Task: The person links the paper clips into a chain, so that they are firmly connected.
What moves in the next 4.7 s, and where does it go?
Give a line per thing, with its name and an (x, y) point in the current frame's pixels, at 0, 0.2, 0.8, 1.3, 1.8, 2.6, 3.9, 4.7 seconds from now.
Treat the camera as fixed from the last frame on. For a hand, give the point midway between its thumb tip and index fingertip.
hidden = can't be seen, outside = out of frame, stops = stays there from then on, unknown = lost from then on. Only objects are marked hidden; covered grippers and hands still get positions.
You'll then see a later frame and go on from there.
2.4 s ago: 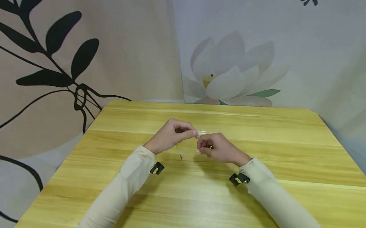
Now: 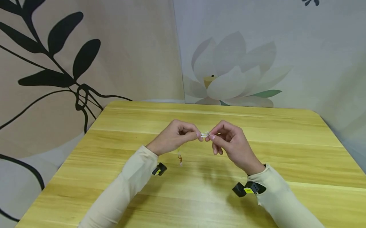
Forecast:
multicolored paper clip chain: (180, 154) (180, 154) (177, 154) (175, 149) (176, 147) (158, 141) (164, 144) (165, 145)
white paper clip: (208, 134) (208, 135) (207, 139) (205, 131) (204, 125) (181, 118) (184, 124) (187, 126)
left hand: (198, 137) (198, 137) (202, 140) (197, 132) (197, 127) (174, 121) (178, 126) (182, 128)
right hand: (206, 136) (207, 137) (206, 140) (198, 145) (182, 153) (187, 139) (188, 133) (191, 139)

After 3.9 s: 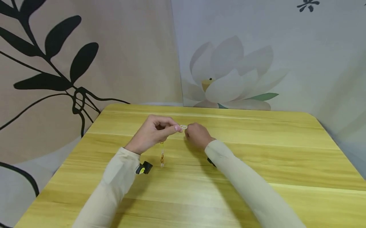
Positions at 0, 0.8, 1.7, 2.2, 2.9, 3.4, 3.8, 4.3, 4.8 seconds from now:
multicolored paper clip chain: (162, 148) (164, 149) (169, 151) (170, 150) (168, 150) (164, 149) (161, 154) (163, 157) (167, 159)
white paper clip: (183, 127) (186, 129) (188, 133) (191, 132) (189, 132) (185, 130) (191, 133) stops
yellow paper clip: (195, 147) (195, 147) (195, 147) (195, 147) (195, 147) (197, 143) (199, 144) (200, 144) (201, 139)
left hand: (177, 130) (180, 132) (183, 135) (184, 135) (182, 134) (180, 133) (184, 135) stops
right hand: (186, 137) (190, 142) (194, 143) (194, 144) (195, 144) (197, 146) (197, 145) (197, 146) (198, 141)

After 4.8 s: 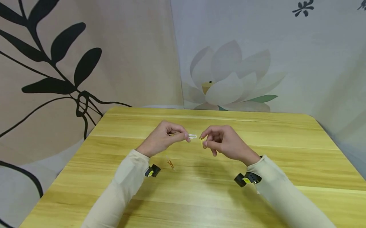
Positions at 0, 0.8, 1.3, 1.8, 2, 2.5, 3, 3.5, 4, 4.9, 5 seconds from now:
multicolored paper clip chain: (169, 160) (172, 156) (176, 155) (181, 156) (177, 157) (182, 154) (185, 147) (183, 147) (187, 146) (205, 148) (206, 148)
yellow paper clip: (202, 138) (202, 137) (202, 138) (201, 140) (201, 139) (200, 140) (205, 132) (191, 126) (189, 128) (200, 150) (202, 150)
left hand: (186, 138) (188, 140) (189, 140) (189, 140) (191, 139) (194, 142) (197, 135) (183, 130) (182, 134) (193, 154) (193, 154)
right hand: (199, 142) (198, 139) (198, 139) (199, 141) (199, 141) (197, 141) (178, 157) (192, 165) (206, 156) (225, 136) (226, 135)

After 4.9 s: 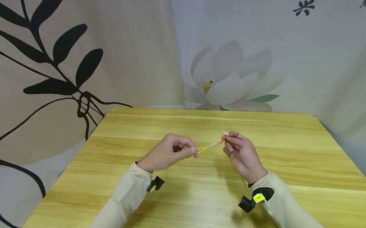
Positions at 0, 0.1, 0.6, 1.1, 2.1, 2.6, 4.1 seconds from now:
multicolored paper clip chain: (206, 148) (207, 148) (202, 157) (200, 167) (202, 167) (205, 164) (201, 171)
yellow paper clip: (201, 149) (203, 150) (205, 146) (205, 144) (208, 147) (209, 148) (200, 154)
left hand: (193, 153) (194, 154) (198, 152) (199, 149) (204, 154) (203, 158) (192, 158)
right hand: (225, 136) (227, 135) (223, 133) (210, 148) (208, 151) (209, 148) (208, 162)

